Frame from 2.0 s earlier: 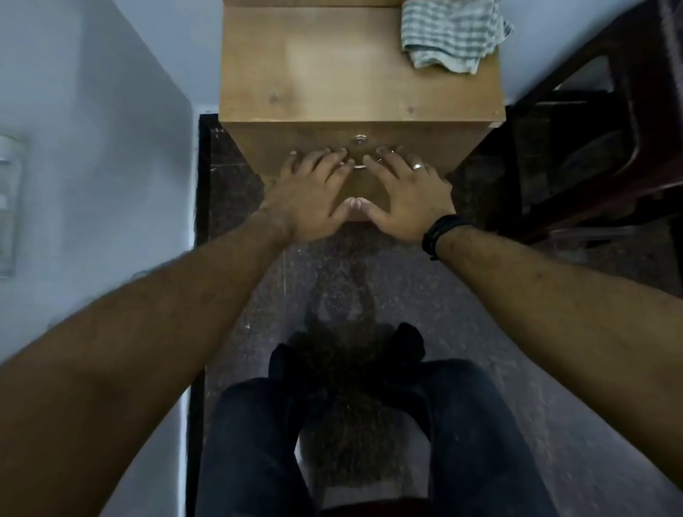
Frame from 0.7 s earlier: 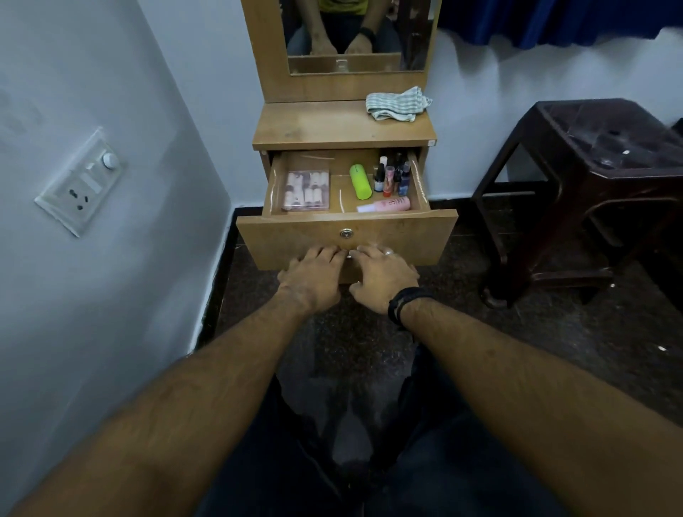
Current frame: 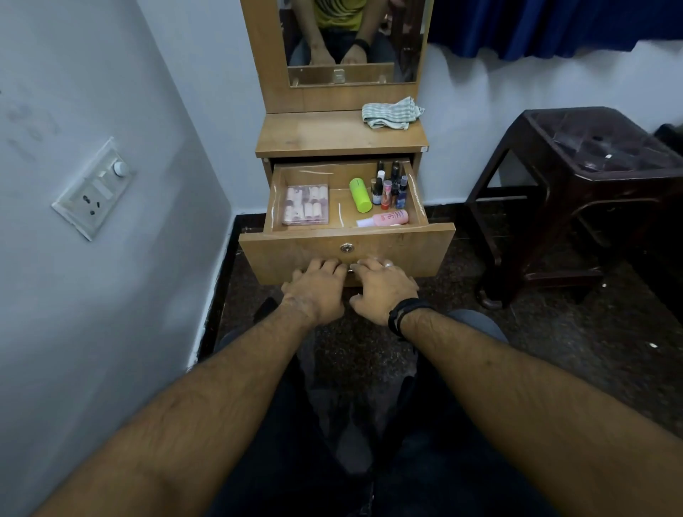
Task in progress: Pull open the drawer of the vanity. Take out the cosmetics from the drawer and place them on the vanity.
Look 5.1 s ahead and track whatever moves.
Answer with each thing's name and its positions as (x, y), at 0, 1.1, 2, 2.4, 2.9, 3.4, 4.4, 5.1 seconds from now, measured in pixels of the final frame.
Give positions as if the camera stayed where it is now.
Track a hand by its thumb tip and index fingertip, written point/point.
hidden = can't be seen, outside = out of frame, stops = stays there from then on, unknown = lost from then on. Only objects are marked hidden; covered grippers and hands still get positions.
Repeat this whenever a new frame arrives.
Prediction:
clear box of pale pink lipsticks: (306, 205) (306, 205) (309, 202) (314, 173) (285, 130) (281, 123) (279, 112) (283, 100)
left hand: (343, 302)/(345, 267) (325, 199)/(325, 191) (313, 209)/(306, 202) (298, 187)/(293, 160) (273, 143)/(266, 123) (268, 139)/(263, 120) (262, 135)/(259, 125) (310, 215)/(318, 210)
right hand: (353, 298)/(351, 268) (335, 193)/(333, 188) (319, 195)/(319, 194) (328, 163)/(323, 165) (294, 118)/(302, 118) (286, 130)/(294, 116) (291, 126)/(300, 110) (324, 214)/(328, 207)

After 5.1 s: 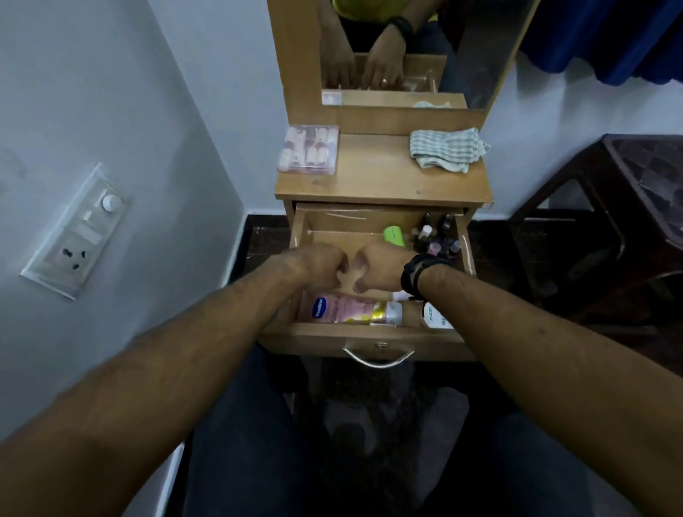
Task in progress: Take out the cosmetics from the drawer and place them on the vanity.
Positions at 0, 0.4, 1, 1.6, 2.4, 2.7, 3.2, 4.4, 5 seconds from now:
pink Vaseline tube: (354, 310) (356, 311) (366, 233) (289, 129) (282, 127) stops
small pink bottle with pale cap: (402, 295) (402, 295) (402, 295) (402, 295) (402, 295) (402, 295) (407, 296) (342, 180) (315, 151)
left hand: (338, 284)/(347, 272) (341, 319)/(355, 292) (358, 203)/(368, 187) (291, 150)/(282, 132) (291, 175)/(272, 145) (290, 192)/(283, 186) (386, 282)/(387, 285) (334, 177)/(326, 156) (307, 196)/(309, 170)
right hand: (355, 287)/(360, 271) (365, 317)/(376, 305) (377, 263)/(384, 247) (282, 172)/(293, 147) (283, 181)/(300, 148) (310, 196)/(324, 162) (395, 273)/(408, 277) (339, 200)/(346, 182) (310, 169)/(322, 147)

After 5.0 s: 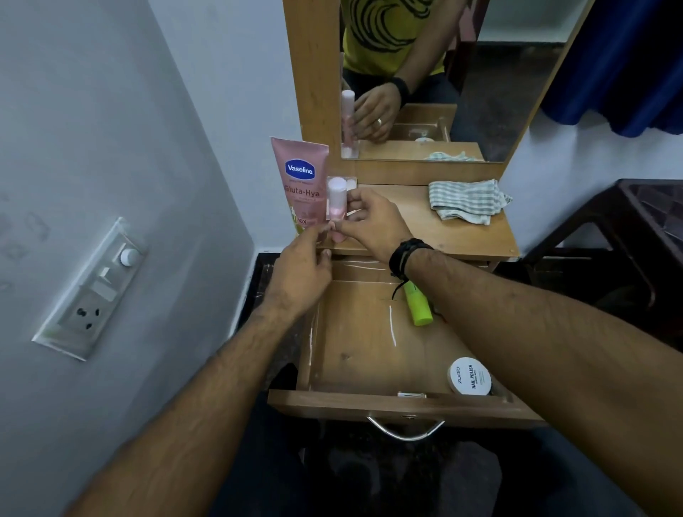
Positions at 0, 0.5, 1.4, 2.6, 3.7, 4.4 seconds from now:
lime green roll-on bottle: (418, 304) (418, 304) (418, 304) (419, 301) (368, 215) (362, 215)
left hand: (328, 253)/(330, 226) (331, 251)/(333, 228) (386, 283)/(385, 270) (414, 311)/(394, 296) (360, 252)/(357, 221) (360, 249)/(352, 223)
right hand: (332, 225)/(343, 202) (336, 231)/(344, 203) (396, 279)/(396, 270) (436, 325)/(426, 301) (356, 240)/(366, 217) (360, 242)/(370, 207)

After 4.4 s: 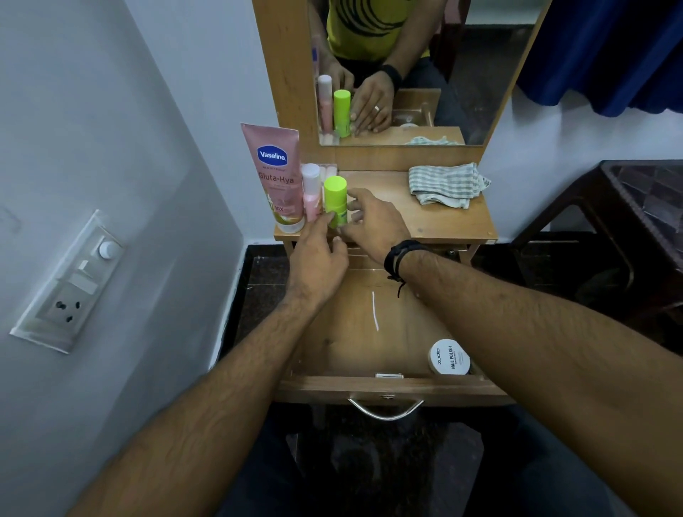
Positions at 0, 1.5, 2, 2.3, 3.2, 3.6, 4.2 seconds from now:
lime green roll-on bottle: (336, 200) (352, 205) stops
pink and red lip balm: hidden (453, 308) (409, 167) (406, 164) (398, 155) (399, 157) (415, 160)
blue nail polish with black cap: hidden (462, 300) (417, 180) (405, 166) (397, 164) (398, 163) (398, 153)
left hand: (338, 235)/(330, 209) (450, 285)/(440, 276) (403, 150)/(393, 147) (397, 147)/(388, 138) (388, 143)/(381, 138) (393, 140)/(389, 124) (438, 239)/(434, 236)
right hand: (339, 229)/(348, 193) (466, 285)/(470, 282) (433, 160)/(432, 167) (416, 148)/(413, 154) (400, 142)/(405, 137) (405, 140)/(411, 131) (469, 244)/(462, 241)

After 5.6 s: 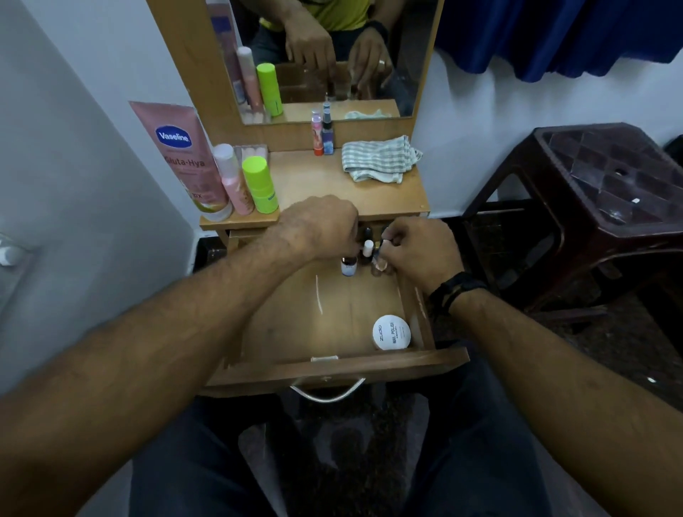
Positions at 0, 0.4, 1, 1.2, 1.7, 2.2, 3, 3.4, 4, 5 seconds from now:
pale grey nail polish with black cap: (349, 264) (320, 149) (318, 150) (315, 153) (316, 148) (316, 148) (316, 148) (316, 148) hidden hidden
peach nail polish with black cap: (379, 261) (343, 149) (328, 145) (327, 147) (328, 144) (328, 144) (328, 144) (328, 144) hidden hidden
copper glitter nail polish: hidden (377, 262) (377, 262) (377, 262) (377, 262) (377, 262) (378, 266) (379, 265) (316, 153) (314, 157)
gold glitter nail polish: (391, 260) (391, 260) (391, 260) (391, 260) (391, 260) (391, 260) (390, 263) (391, 261) (340, 150) (327, 155)
left hand: (355, 245)/(350, 236) (324, 125)/(315, 119) (316, 124)/(309, 122) (316, 122)/(309, 119) (316, 116)/(308, 105) (372, 233)/(370, 231) (379, 266)/(376, 255) (383, 265)/(372, 256) (319, 139)/(305, 136) (314, 147)/(301, 142)
right hand: (385, 244)/(385, 242) (353, 131)/(350, 137) (328, 128)/(327, 133) (326, 130)/(327, 132) (338, 128)/(340, 122) (394, 233)/(392, 228) (389, 258)/(396, 251) (388, 259)/(395, 254) (344, 139)/(344, 132) (327, 145)/(327, 136)

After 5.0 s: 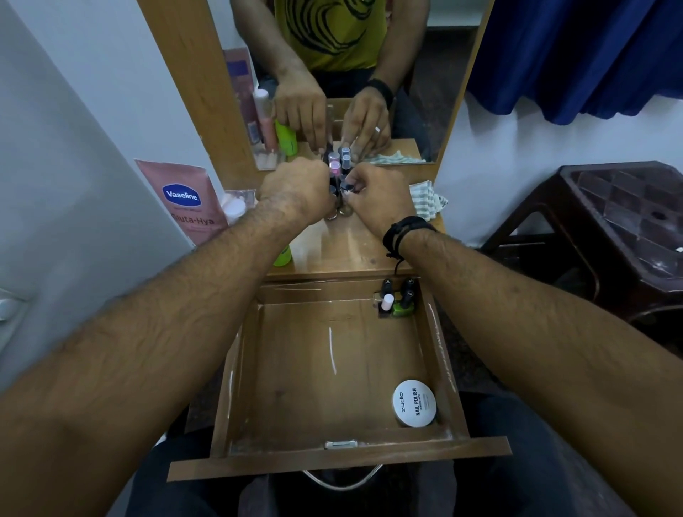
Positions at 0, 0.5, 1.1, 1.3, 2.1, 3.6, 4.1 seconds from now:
dark nail polish with white cap: (386, 306) (386, 306) (389, 307) (389, 306) (381, 324) (330, 217) hidden
green nail polish with black cap: (404, 304) (404, 304) (404, 304) (403, 305) (403, 316) (347, 211) hidden
left hand: (332, 195)/(319, 189) (340, 184)/(328, 176) (389, 302)/(388, 291) (388, 308)/(389, 303) (382, 313)/(380, 300) (333, 190)/(324, 179) (358, 197)/(346, 193)
right hand: (346, 193)/(346, 183) (375, 191)/(371, 181) (418, 302)/(413, 290) (409, 303)/(407, 285) (406, 306)/(405, 295) (347, 185)/(346, 181) (375, 199)/(373, 194)

